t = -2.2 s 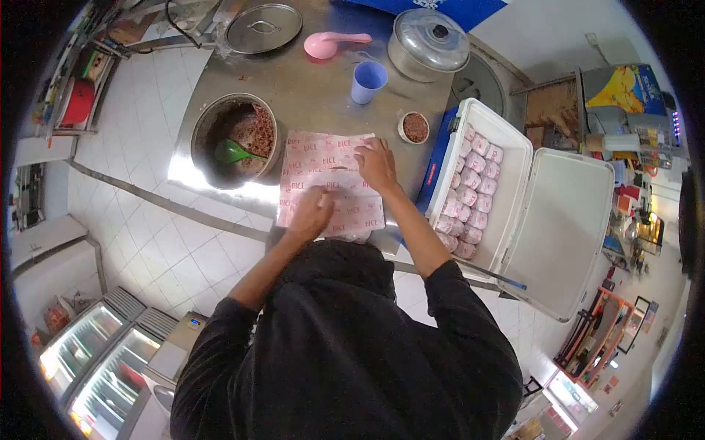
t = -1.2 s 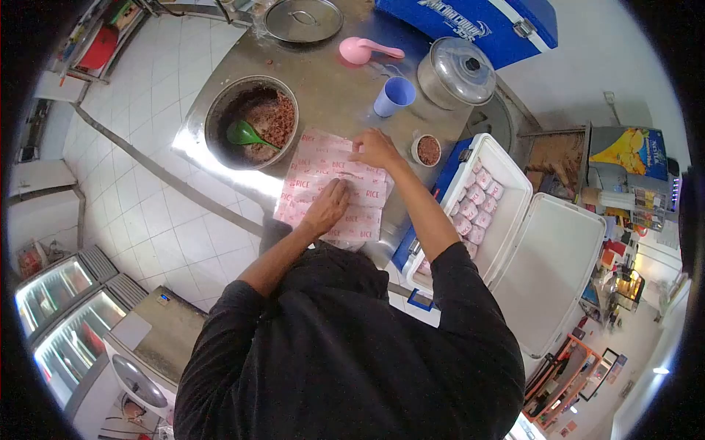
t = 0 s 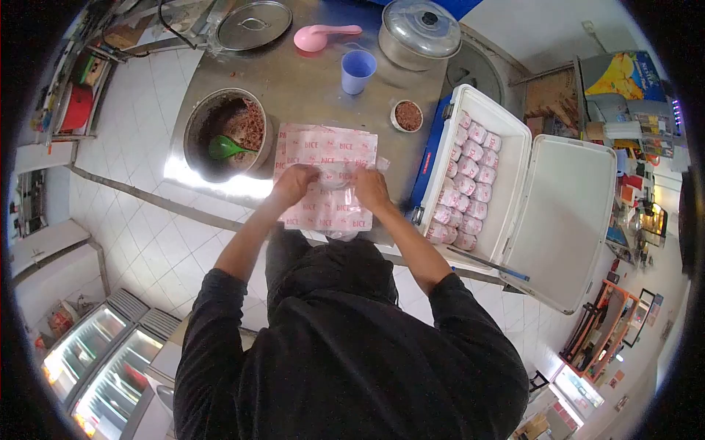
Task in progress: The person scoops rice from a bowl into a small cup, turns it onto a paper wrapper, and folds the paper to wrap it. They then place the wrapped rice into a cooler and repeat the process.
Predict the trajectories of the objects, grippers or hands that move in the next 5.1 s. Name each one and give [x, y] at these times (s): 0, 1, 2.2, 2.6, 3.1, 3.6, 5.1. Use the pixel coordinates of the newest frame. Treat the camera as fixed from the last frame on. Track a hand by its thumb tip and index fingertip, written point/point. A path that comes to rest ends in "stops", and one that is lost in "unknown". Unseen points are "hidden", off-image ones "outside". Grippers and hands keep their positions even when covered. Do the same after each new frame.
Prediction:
pink printed paper rice wrapper: [333, 183] [326, 174] [486, 182] [448, 172] [456, 171] [456, 171] hidden
small white cup: [407, 117] [407, 117] [407, 117] [407, 117] [407, 119] [356, 160] [194, 189]
left hand: [313, 179]/[315, 170] [324, 198]/[314, 170] [479, 229]/[477, 202] [463, 227]/[461, 200] [357, 202]/[354, 179] [318, 148]/[342, 161] [168, 180]/[178, 173]
right hand: [356, 184]/[356, 179] [315, 181]/[338, 164] [487, 188]/[493, 178] [448, 172]/[448, 165] [393, 127]/[437, 120] [336, 164]/[389, 142] [227, 153]/[230, 152]

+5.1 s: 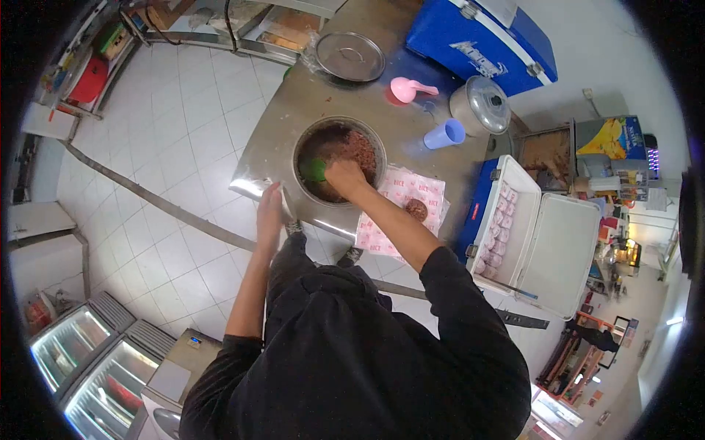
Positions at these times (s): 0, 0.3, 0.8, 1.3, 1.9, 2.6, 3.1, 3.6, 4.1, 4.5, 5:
small white cup: [283, 206] [280, 157] [305, 220] [308, 220] [312, 220] [291, 197] [350, 166] [331, 173] [308, 187] [298, 199] [297, 200]
green plastic rice scoop: [316, 169] [316, 172] [354, 162] [342, 144] [339, 178] [364, 163] [356, 168] [383, 152] [346, 153] [343, 166] [330, 190]
left hand: [278, 192]/[281, 187] [295, 149]/[283, 153] [319, 189]/[311, 206] [318, 192]/[310, 208] [316, 189]/[316, 198] [282, 171]/[299, 179] [347, 145]/[359, 150] [319, 150]/[334, 151] [297, 166]/[311, 164] [284, 179]/[301, 178] [282, 181]/[297, 179]
right hand: [334, 178]/[335, 178] [333, 179]/[333, 176] [360, 173]/[362, 180] [343, 151]/[347, 150] [359, 176]/[358, 175] [373, 165]/[371, 166] [361, 195]/[367, 180] [393, 169]/[398, 160] [363, 164]/[362, 164] [362, 171]/[363, 171] [348, 192]/[350, 194]

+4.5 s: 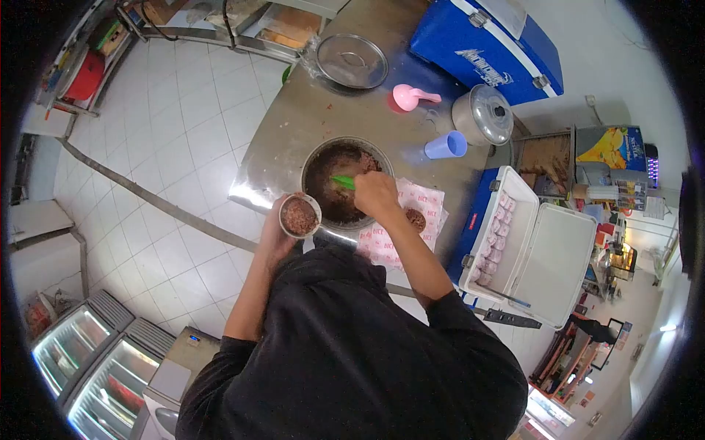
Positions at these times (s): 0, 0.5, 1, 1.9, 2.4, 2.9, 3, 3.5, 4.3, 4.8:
small white cup: [298, 216] [297, 215] [298, 215] [317, 199] [357, 175] [355, 176] [351, 174] [345, 172] [342, 179] [349, 173]
green plastic rice scoop: [344, 181] [330, 205] [341, 202] [371, 177] [378, 169] [375, 191] [377, 194] [366, 170] [347, 175] [357, 177]
left hand: [285, 196]/[301, 195] [282, 197]/[297, 196] [284, 196]/[298, 194] [300, 182]/[318, 180] [344, 157]/[359, 158] [344, 156]/[360, 157] [338, 155]/[353, 155] [333, 154]/[348, 152] [331, 159]/[343, 159] [339, 152]/[350, 155]
right hand: [363, 188]/[363, 187] [348, 208]/[350, 209] [360, 204]/[363, 204] [386, 185]/[379, 179] [394, 201]/[396, 178] [397, 215]/[392, 193] [405, 215]/[399, 194] [372, 193]/[369, 180] [364, 198]/[354, 187] [378, 202]/[366, 190]

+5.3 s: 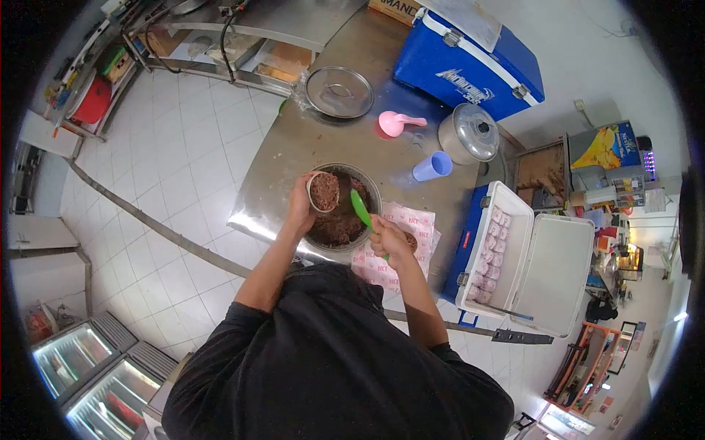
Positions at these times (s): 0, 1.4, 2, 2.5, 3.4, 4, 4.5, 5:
small white cup: [323, 191] [326, 198] [325, 187] [298, 181] [409, 219] [453, 199] stops
green plastic rice scoop: [360, 208] [344, 195] [342, 194] [345, 199] [324, 208] stops
left hand: [307, 176]/[321, 173] [312, 181]/[327, 179] [309, 175]/[324, 169] [279, 169]/[297, 164] [385, 198]/[389, 195] [385, 270]/[385, 264] [403, 282]/[393, 263] [396, 256]/[391, 253]
right hand: [373, 218]/[364, 216] [355, 213]/[352, 210] [351, 215]/[341, 220] [345, 211]/[351, 203] [398, 233]/[442, 208] [440, 245]/[446, 236] [419, 271]/[418, 270] [431, 266]/[432, 258]

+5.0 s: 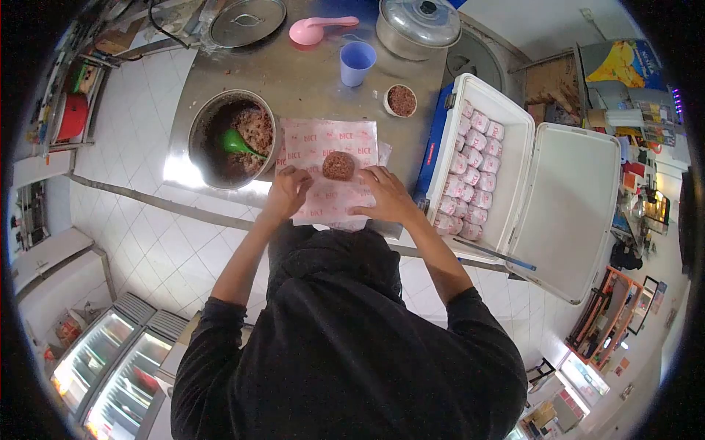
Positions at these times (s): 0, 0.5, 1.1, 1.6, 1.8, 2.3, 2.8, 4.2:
pink printed paper rice wrapper: [329, 176] [333, 174] [328, 168] [333, 171] [334, 174] [341, 168] [340, 167] [334, 186]
left hand: [311, 183]/[306, 180] [307, 182]/[298, 166] [341, 186]/[342, 171] [335, 189]/[336, 180] [329, 192]/[329, 178] [314, 177]/[323, 162] [323, 156]/[331, 145] [322, 164]/[334, 160]
right hand: [360, 191]/[363, 181] [359, 141]/[361, 137] [341, 139]/[349, 131] [353, 182]/[350, 172] [352, 186]/[351, 173] [359, 187]/[361, 178] [357, 164]/[357, 159] [324, 198]/[353, 175]

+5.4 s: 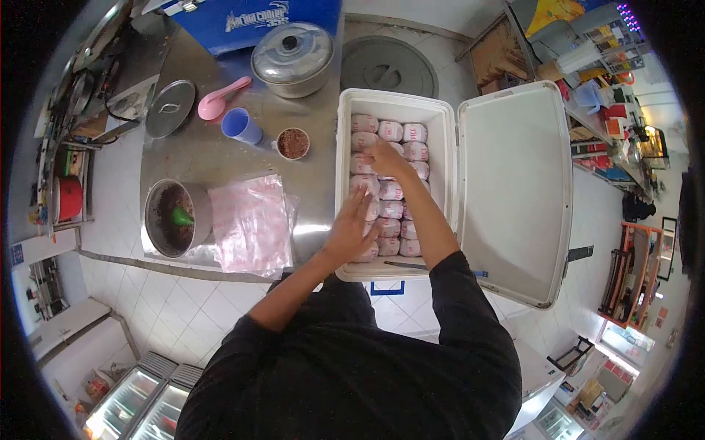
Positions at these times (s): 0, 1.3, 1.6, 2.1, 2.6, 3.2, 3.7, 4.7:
pink printed paper rice wrapper: [365, 164] [365, 187] [365, 187] [365, 187] hidden hidden hidden hidden
small white cup: [292, 144] [244, 235] [262, 215] [261, 210] [193, 288] [148, 252] [163, 225] [161, 240]
green plastic rice scoop: [181, 217] [181, 217] [181, 217] [181, 217] [181, 217] [179, 216] [172, 210] [170, 205]
round mound of red rice: hidden [254, 232] [255, 228] [256, 222] [257, 216] stops
left hand: [373, 221]/[364, 196] [227, 221]/[245, 220] [265, 232]/[264, 216] [268, 228]/[263, 212] [175, 286]/[188, 280] [133, 252]/[137, 243] [151, 228]/[154, 220] [153, 241]/[153, 232]
right hand: [362, 163]/[361, 152] [232, 249]/[260, 217] [274, 267]/[303, 251] [290, 289]/[308, 275] [202, 259]/[206, 251] [180, 217]/[181, 209] [174, 230]/[180, 213] [173, 214]/[177, 207]

